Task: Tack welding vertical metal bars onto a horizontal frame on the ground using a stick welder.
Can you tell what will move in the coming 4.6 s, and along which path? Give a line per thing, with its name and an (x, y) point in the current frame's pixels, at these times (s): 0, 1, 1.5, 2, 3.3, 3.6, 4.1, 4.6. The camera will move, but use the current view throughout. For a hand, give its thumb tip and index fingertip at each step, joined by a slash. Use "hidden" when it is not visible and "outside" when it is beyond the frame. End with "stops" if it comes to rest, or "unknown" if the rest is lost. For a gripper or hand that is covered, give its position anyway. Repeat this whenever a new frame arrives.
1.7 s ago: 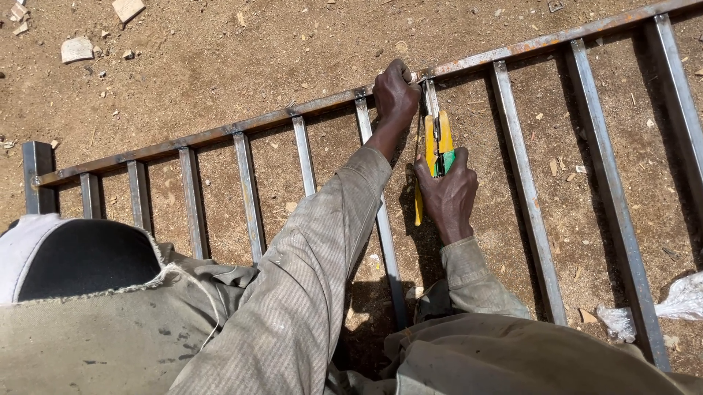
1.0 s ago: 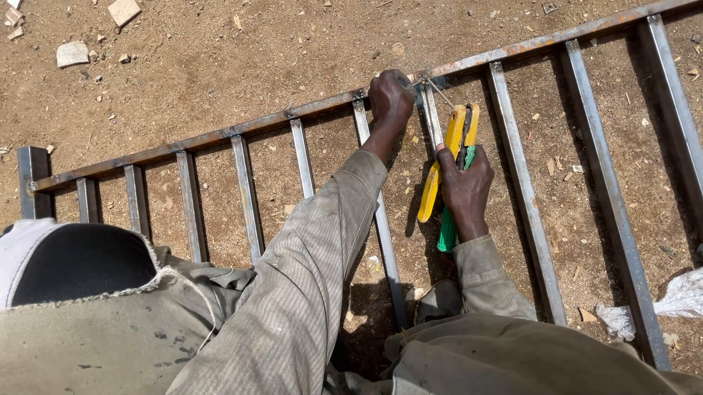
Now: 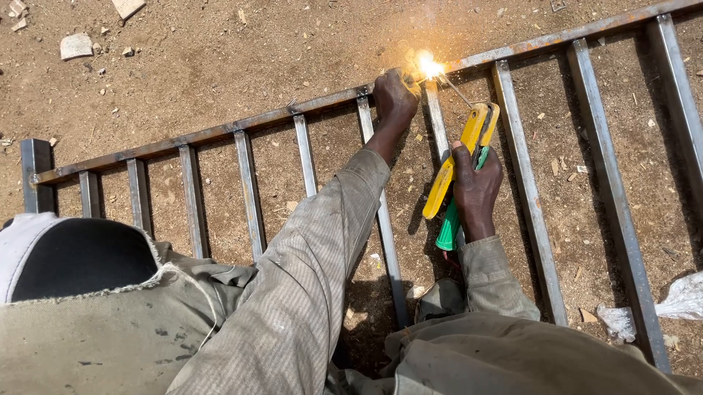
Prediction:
yellow and green electrode holder with welding rod: (465, 163) (461, 165) (456, 165) (460, 166) (456, 163) (460, 165) (455, 162) (519, 147)
left hand: (399, 91)/(404, 81) (410, 86)/(414, 79) (418, 84)/(416, 83) (414, 78)/(417, 78) (402, 83)/(400, 89) (398, 89)/(399, 96) (400, 96)/(400, 102) (435, 125)/(434, 132)
right hand: (457, 142)/(462, 146) (453, 144)/(460, 151) (447, 145)/(453, 149) (451, 146)/(459, 153) (449, 142)/(457, 152) (454, 139)/(462, 154) (447, 139)/(456, 155) (536, 109)/(523, 137)

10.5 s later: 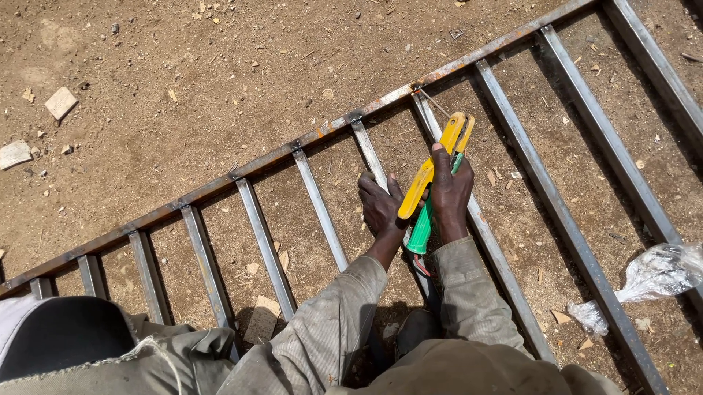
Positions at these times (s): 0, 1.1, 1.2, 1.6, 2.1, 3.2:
right hand: (438, 143)/(436, 163) (441, 141)/(439, 159) (442, 141)/(440, 161) (444, 139)/(442, 159) (448, 141)/(445, 159) (453, 141)/(451, 158)

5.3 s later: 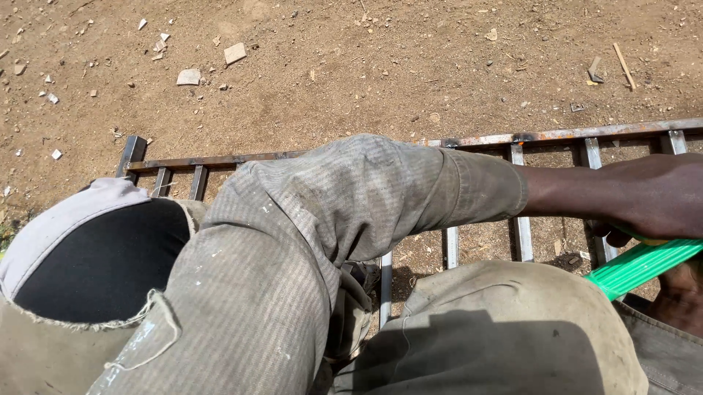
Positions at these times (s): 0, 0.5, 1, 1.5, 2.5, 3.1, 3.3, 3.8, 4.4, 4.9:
yellow and green electrode holder with welding rod: (665, 250) (536, 225) (531, 205) (527, 204) (525, 204) (531, 205) (527, 205) stops
left hand: (701, 216)/(687, 209) (452, 185)/(453, 171) (469, 244)/(456, 237) (465, 244)/(453, 236) (466, 250)/(455, 238) (464, 246)/(456, 236) stops
right hand: (690, 188)/(688, 189) (536, 198)/(540, 209) (540, 174)/(542, 192) (539, 171)/(540, 191) (538, 173)/(540, 191) (545, 170)/(546, 188) (538, 170)/(542, 188) (540, 172)/(542, 189) (533, 169)/(537, 187) (532, 172)/(536, 187)

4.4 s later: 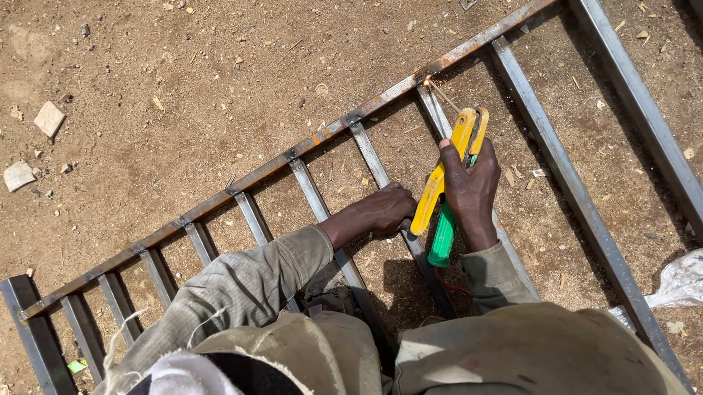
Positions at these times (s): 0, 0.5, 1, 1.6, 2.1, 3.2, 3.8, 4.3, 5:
yellow and green electrode holder with welding rod: (450, 179) (449, 178) (447, 179) (450, 177) (455, 190) (483, 200) (472, 178) (472, 176) (456, 178)
left hand: (414, 230)/(401, 222) (413, 229)/(402, 221) (415, 230)/(402, 223) (419, 232)/(404, 222) (414, 239)/(403, 224) (371, 143)/(369, 147) (416, 92)/(416, 95) (415, 82)/(415, 89) (417, 86)/(419, 86)
right hand: (442, 139)/(457, 153) (444, 140)/(455, 151) (443, 138)/(455, 151) (442, 138)/(455, 152) (454, 151)/(462, 162) (485, 161)/(489, 170) (472, 136)/(477, 150) (471, 138)/(480, 153) (453, 138)/(462, 147)

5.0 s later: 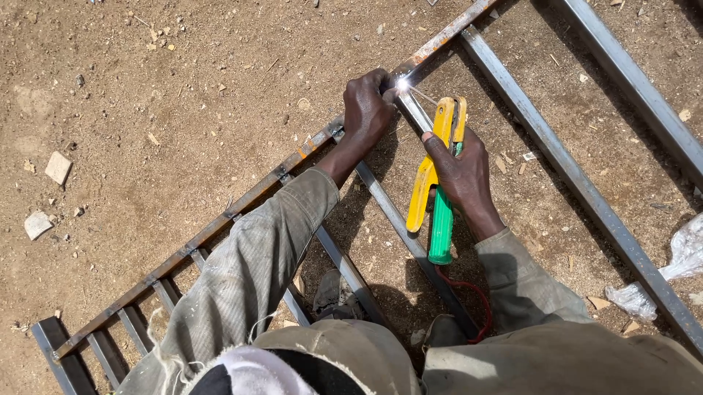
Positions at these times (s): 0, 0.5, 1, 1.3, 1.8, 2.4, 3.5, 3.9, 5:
yellow and green electrode holder with welding rod: (437, 173) (459, 174) (442, 171) (437, 170) (440, 170) (437, 172) (443, 168) (432, 171) hidden
left hand: (392, 86)/(393, 86) (394, 97)/(390, 96) (382, 128)/(378, 143) (390, 172)/(385, 180) (388, 175)/(388, 174) (390, 179)/(383, 185) (402, 202)/(391, 207) (401, 204)/(389, 210) (412, 191)/(404, 199)
right hand: (427, 134)/(440, 142) (459, 127)/(457, 144) (435, 127)/(449, 139) (431, 127)/(444, 139) (438, 127)/(447, 139) (430, 131)/(441, 144) (435, 126)/(444, 139) (423, 130)/(436, 143) unknown

